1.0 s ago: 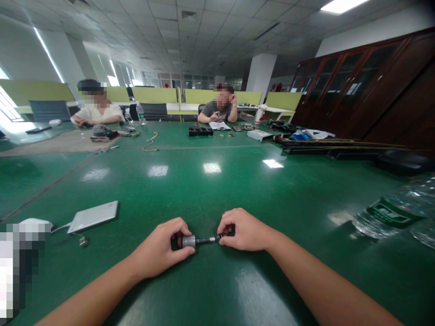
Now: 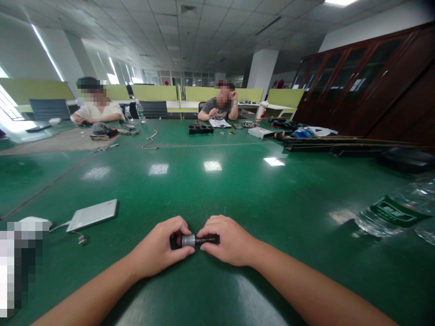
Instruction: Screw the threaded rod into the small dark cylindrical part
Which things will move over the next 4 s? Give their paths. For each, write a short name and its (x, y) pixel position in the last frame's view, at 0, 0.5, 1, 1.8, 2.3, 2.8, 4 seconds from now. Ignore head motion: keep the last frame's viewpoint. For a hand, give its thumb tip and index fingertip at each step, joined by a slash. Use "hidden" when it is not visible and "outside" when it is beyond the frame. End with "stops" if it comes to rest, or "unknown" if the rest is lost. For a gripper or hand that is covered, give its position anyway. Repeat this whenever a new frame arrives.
small dark cylindrical sleeve: (209, 239) (208, 240) (209, 240) (213, 238) (227, 231) (217, 237) (209, 236)
left hand: (191, 248)/(188, 241) (191, 248)/(188, 242) (192, 249)/(197, 242) (193, 250)/(193, 242) (194, 249)/(192, 243) (194, 245)/(195, 241) (195, 246)/(199, 235)
right hand: (202, 248)/(196, 241) (201, 247)/(195, 241) (202, 246)/(196, 242) (206, 246)/(201, 242) (222, 238)/(218, 235) (210, 243)/(204, 238) (201, 242)/(198, 238)

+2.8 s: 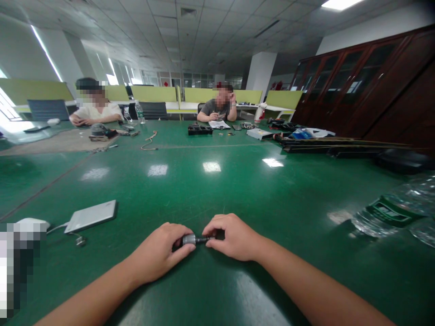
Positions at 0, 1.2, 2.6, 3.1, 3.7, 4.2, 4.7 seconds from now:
small dark cylindrical sleeve: (215, 237) (208, 237) (224, 231) (208, 235) stops
right hand: (208, 244)/(203, 239) (199, 243)/(197, 238) (220, 235)/(217, 233) (201, 242)/(197, 239) stops

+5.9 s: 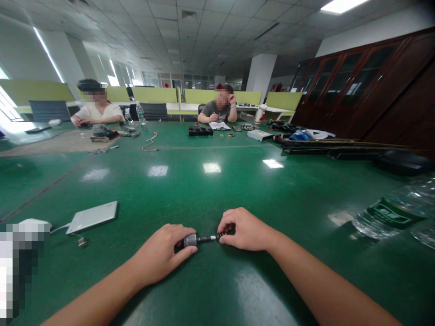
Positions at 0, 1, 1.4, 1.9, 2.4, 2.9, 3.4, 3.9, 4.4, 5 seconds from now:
small dark cylindrical sleeve: (226, 234) (209, 240) (209, 239) (210, 238) (213, 238) (217, 236) (227, 230) (209, 237) stops
left hand: (195, 248)/(198, 237) (195, 249)/(197, 235) (195, 249)/(191, 244) (195, 249)/(192, 243) stops
right hand: (222, 239)/(220, 236) (202, 247)/(198, 242) (201, 246)/(197, 241) (202, 246)/(199, 242) (205, 246)/(203, 242) (211, 244)/(209, 241) (225, 234)/(222, 233) (202, 244)/(199, 240) stops

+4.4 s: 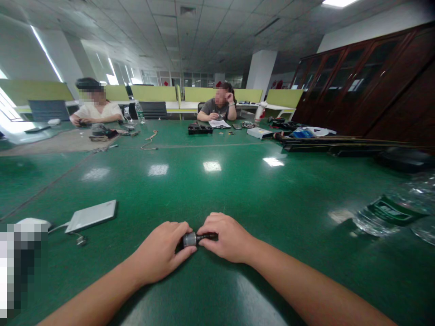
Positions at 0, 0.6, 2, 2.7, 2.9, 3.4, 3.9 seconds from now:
small dark cylindrical sleeve: (208, 236) (210, 236) (227, 227) (207, 235) stops
right hand: (200, 243)/(196, 239) (202, 243)/(198, 239) (224, 233)/(222, 231) (199, 243)/(196, 239) stops

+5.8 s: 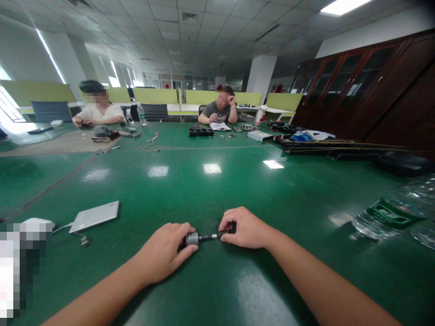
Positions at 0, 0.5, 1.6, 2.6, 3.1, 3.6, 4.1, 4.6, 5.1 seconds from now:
small dark cylindrical sleeve: (227, 231) (211, 234) (211, 237) (214, 237) (226, 231) (217, 232) (211, 236) stops
right hand: (224, 237)/(221, 235) (202, 242)/(200, 237) (203, 243)/(199, 239) (208, 243)/(204, 238) (222, 238)/(221, 236) (210, 240)/(208, 237) (201, 243)/(198, 237) (202, 244)/(199, 239) (204, 243)/(201, 240)

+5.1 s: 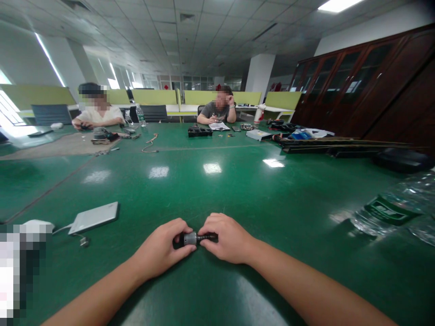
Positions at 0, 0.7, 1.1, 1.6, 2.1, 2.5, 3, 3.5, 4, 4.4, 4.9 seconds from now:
small dark cylindrical sleeve: (209, 236) (210, 236) (212, 235) (215, 233) (222, 229) (208, 234) (208, 235) (210, 235) (212, 235) (217, 233) (222, 227)
right hand: (202, 243)/(198, 239) (206, 242)/(201, 240) (207, 242)/(204, 239) (210, 239)/(206, 237) (222, 235)/(217, 233) (202, 241)/(198, 236) (199, 242)/(196, 238) (203, 241)/(199, 238) (206, 241)/(203, 238) (211, 238)/(208, 237) (219, 234)/(215, 231)

